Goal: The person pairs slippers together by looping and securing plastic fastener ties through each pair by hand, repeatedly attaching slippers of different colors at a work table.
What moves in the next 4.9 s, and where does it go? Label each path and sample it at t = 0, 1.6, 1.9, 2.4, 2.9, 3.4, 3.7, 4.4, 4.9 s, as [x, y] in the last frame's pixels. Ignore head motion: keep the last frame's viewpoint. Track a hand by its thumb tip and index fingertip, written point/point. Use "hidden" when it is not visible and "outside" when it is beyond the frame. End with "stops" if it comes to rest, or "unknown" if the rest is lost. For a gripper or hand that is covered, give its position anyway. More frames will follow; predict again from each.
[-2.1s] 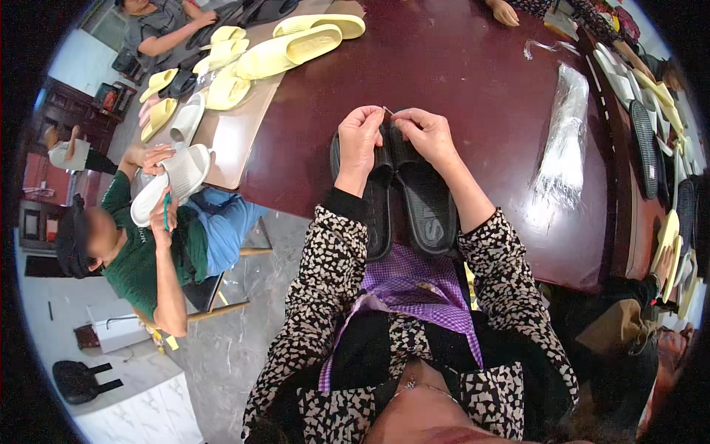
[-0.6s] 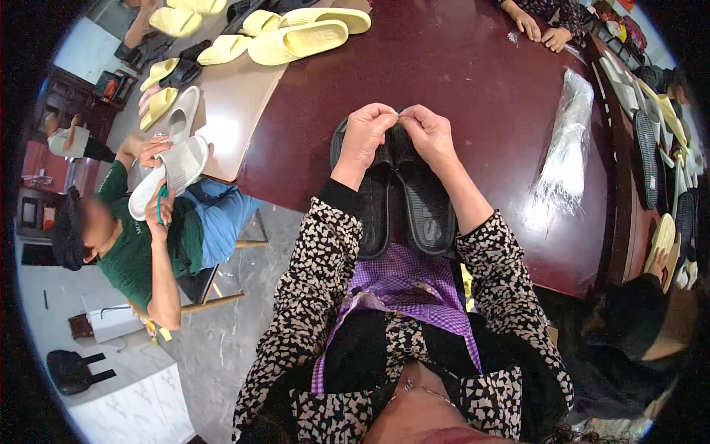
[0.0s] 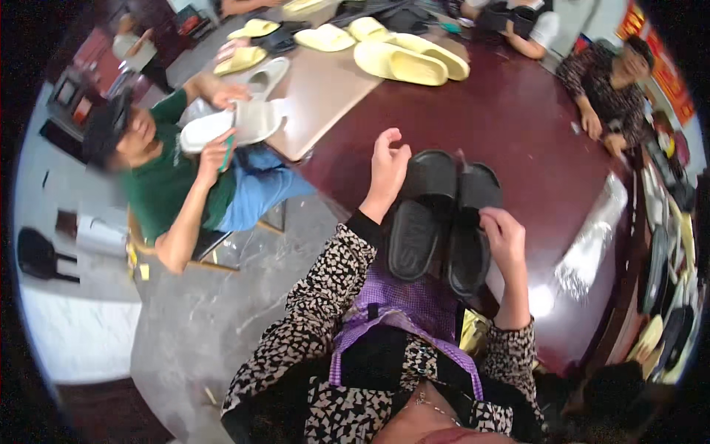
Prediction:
clear plastic fastener tie: hidden hidden hidden hidden [543, 288] [512, 284] [500, 287] stops
left hand: [403, 145]/[395, 132] [392, 173]/[393, 165] [391, 173]/[393, 166] unknown
right hand: [486, 216]/[485, 211] [562, 273]/[571, 272] [558, 276]/[566, 270] [556, 278]/[565, 270] [539, 295]/[545, 290] [501, 297]/[507, 296] [507, 299]/[513, 294] [544, 284]/[556, 266] [552, 284]/[562, 266]

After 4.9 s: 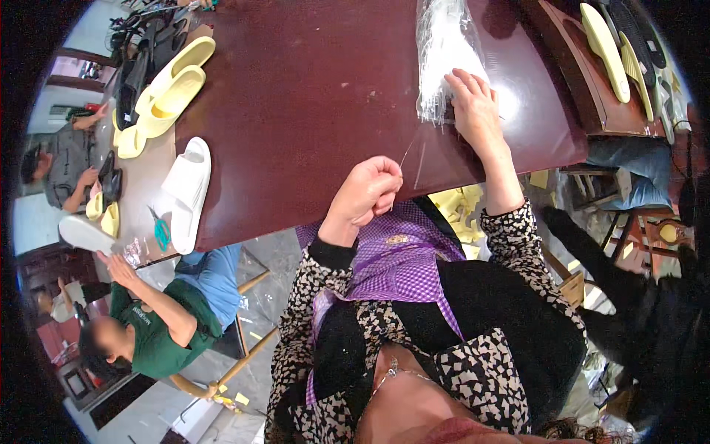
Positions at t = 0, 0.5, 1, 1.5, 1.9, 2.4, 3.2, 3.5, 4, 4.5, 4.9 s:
white slipper: [186, 193] [186, 193] [186, 193] [186, 193] [186, 193] [191, 188] [294, 154] [300, 157] [289, 149] [269, 135] [269, 135]
white slipper: [87, 234] [87, 234] [87, 234] [87, 234] [87, 234] [144, 218] [212, 187] [227, 176] [239, 162] [243, 148] [243, 148]
clear plastic fastener tie: [401, 165] [356, 206] [299, 198] [309, 198] [302, 110] [326, 85] [347, 73] [421, 12] [332, 64] [267, 193] [285, 208]
left hand: [400, 180]/[396, 177] [320, 265]/[317, 261] [301, 286]/[299, 284] [292, 249]/[293, 242] [207, 227]/[196, 224] [179, 196]/[169, 195] [263, 154]/[233, 145] [270, 157]/[242, 148] [258, 162]/[245, 152] [245, 204]/[252, 193] [250, 216]/[257, 209]
right hand: [462, 101]/[451, 77] [473, 93]/[460, 70] [459, 83]/[444, 64] [321, 195]/[302, 197] [320, 116]/[307, 113] [337, 100]/[327, 99] [369, 30]/[347, 29] [433, 16]/[387, 6] [365, 17]/[318, 31] [287, 163]/[278, 174] [306, 176]/[299, 186]

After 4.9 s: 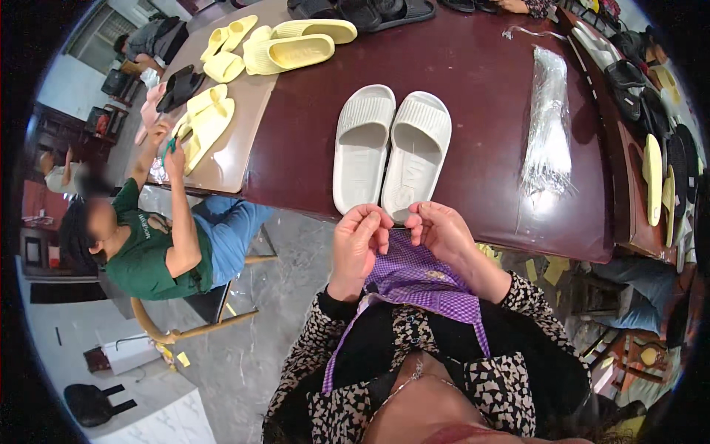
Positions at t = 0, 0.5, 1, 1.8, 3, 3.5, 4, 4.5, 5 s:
white slipper: [363, 148] [363, 148] [363, 148] [363, 148] [366, 152] [362, 154] [364, 153] [367, 190] [367, 190]
clear plastic fastener tie: [401, 221] [408, 186] [415, 190] [411, 176] [397, 124] [365, 103] [380, 91] [385, 113] [392, 118]
left hand: [375, 214]/[382, 211] [383, 200]/[388, 201] [392, 199]/[397, 201] [385, 152]/[389, 155] [376, 147]/[381, 150] [374, 147]/[379, 149] [377, 152]/[381, 151] [385, 117]/[387, 115] [384, 118]/[388, 120]
right hand: [423, 205]/[412, 209] [435, 166]/[424, 170] [436, 163]/[424, 167] [436, 161]/[425, 159] [397, 88]/[396, 89] [366, 105]/[367, 107] [377, 90]/[376, 93] [393, 112]/[389, 112] [398, 123]/[395, 123]

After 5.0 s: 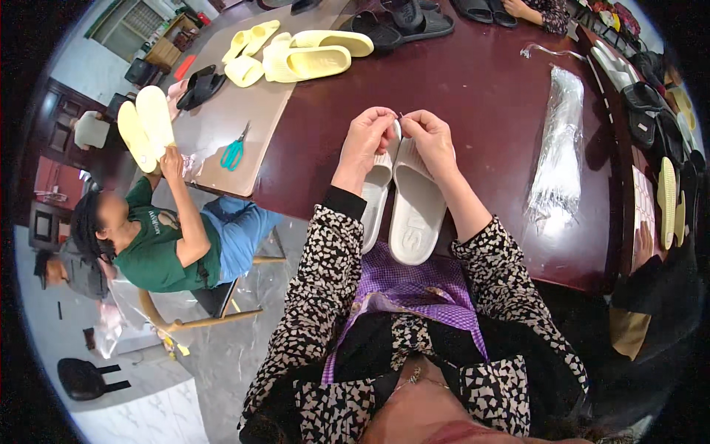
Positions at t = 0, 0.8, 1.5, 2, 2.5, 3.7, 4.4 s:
white slipper: [418, 198] [418, 198] [418, 198] [411, 186] [428, 179] [615, 132] [667, 170]
white slipper: [376, 191] [376, 191] [376, 191] [376, 191] [384, 174] [590, 79] [649, 152]
left hand: [391, 116]/[395, 119] [396, 123]/[399, 126] [395, 134]/[398, 129] [314, 160]/[313, 154] [354, 166]/[354, 160] unknown
right hand: [405, 121]/[402, 122] [404, 128]/[404, 129] [409, 125]/[407, 126] [424, 175]/[419, 171] [417, 169]/[421, 159] [623, 90]/[623, 88] [507, 219]/[515, 217]

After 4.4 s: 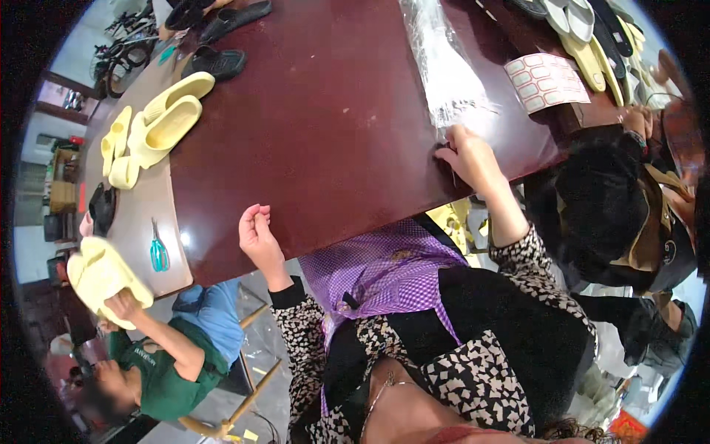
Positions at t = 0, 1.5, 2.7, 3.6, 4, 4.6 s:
yellow slipper: [90, 263] [90, 263] [90, 263] [294, 153] [315, 162] [312, 164]
yellow slipper: [85, 289] [85, 289] [85, 289] [244, 164] [262, 175] [269, 179]
clear plastic fastener tie: [453, 166] [296, 203] [287, 199] [322, 126] [326, 126] [350, 203]
left hand: [259, 211]/[259, 204] [290, 218]/[293, 211] [278, 221]/[271, 209] [269, 156]/[258, 158] [291, 172]/[283, 171] [330, 239]/[323, 238]
right hand: [446, 147]/[453, 141] [321, 207]/[314, 201] [287, 196]/[286, 200] [314, 116]/[315, 122] [310, 118]/[310, 123] [344, 150]/[343, 156]

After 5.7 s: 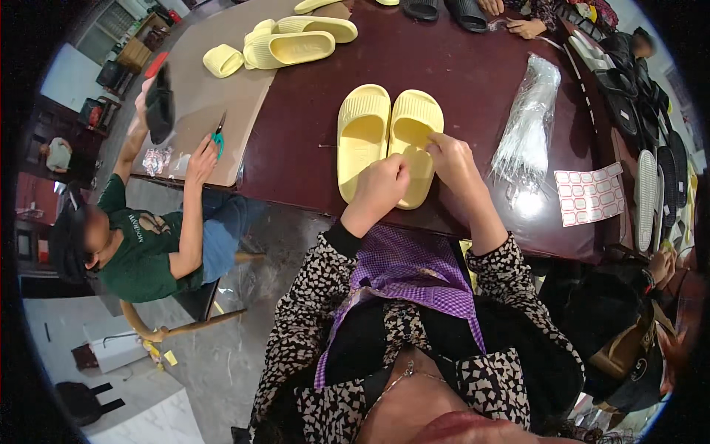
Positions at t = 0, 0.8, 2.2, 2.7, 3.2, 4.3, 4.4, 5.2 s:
yellow slipper: [363, 140] [363, 140] [365, 140] [364, 139] [375, 164] stops
clear plastic fastener tie: [413, 152] [442, 99] [360, 85] [364, 76] [378, 89] [380, 102] stops
left hand: [406, 170]/[401, 170] [407, 156]/[401, 156] [378, 135]/[379, 132] [376, 133]/[378, 129] [371, 98]/[372, 88] [374, 100]/[375, 101] unknown
right hand: [434, 143]/[434, 140] [438, 88]/[443, 90] [369, 86]/[368, 85] [365, 85]/[366, 85] [386, 92]/[383, 91] [390, 108]/[390, 107] stops

